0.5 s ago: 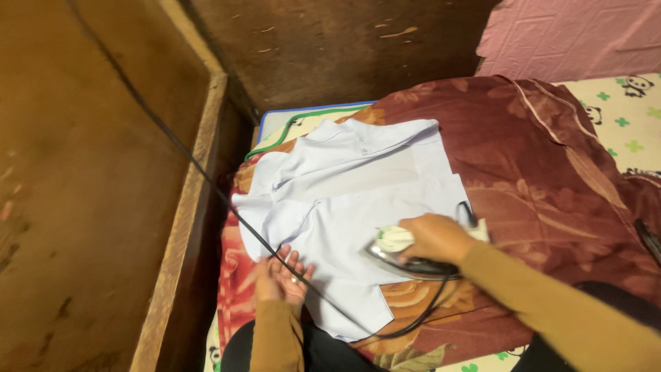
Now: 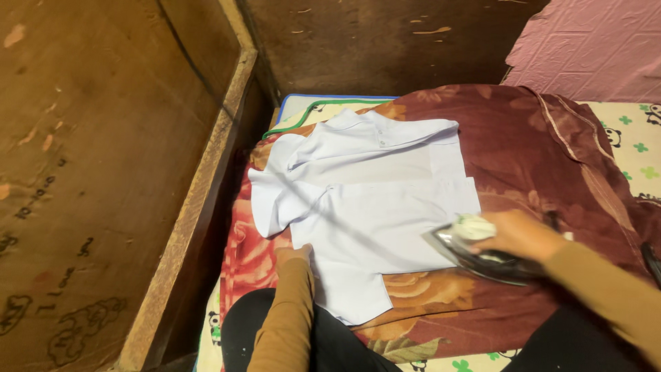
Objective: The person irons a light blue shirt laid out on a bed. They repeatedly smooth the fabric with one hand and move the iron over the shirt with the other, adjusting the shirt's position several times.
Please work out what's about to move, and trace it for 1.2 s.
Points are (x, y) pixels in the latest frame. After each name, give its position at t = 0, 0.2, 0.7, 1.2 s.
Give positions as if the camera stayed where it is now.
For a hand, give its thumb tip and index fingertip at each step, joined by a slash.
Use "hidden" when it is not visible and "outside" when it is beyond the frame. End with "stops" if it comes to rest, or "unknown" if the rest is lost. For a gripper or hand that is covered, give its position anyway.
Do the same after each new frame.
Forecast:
clothes iron with black cord: (490, 254) (493, 255) (381, 257) (501, 253)
right hand: (470, 250)/(470, 226) (477, 255)/(474, 230) (363, 258)/(370, 231) (483, 253)/(481, 227)

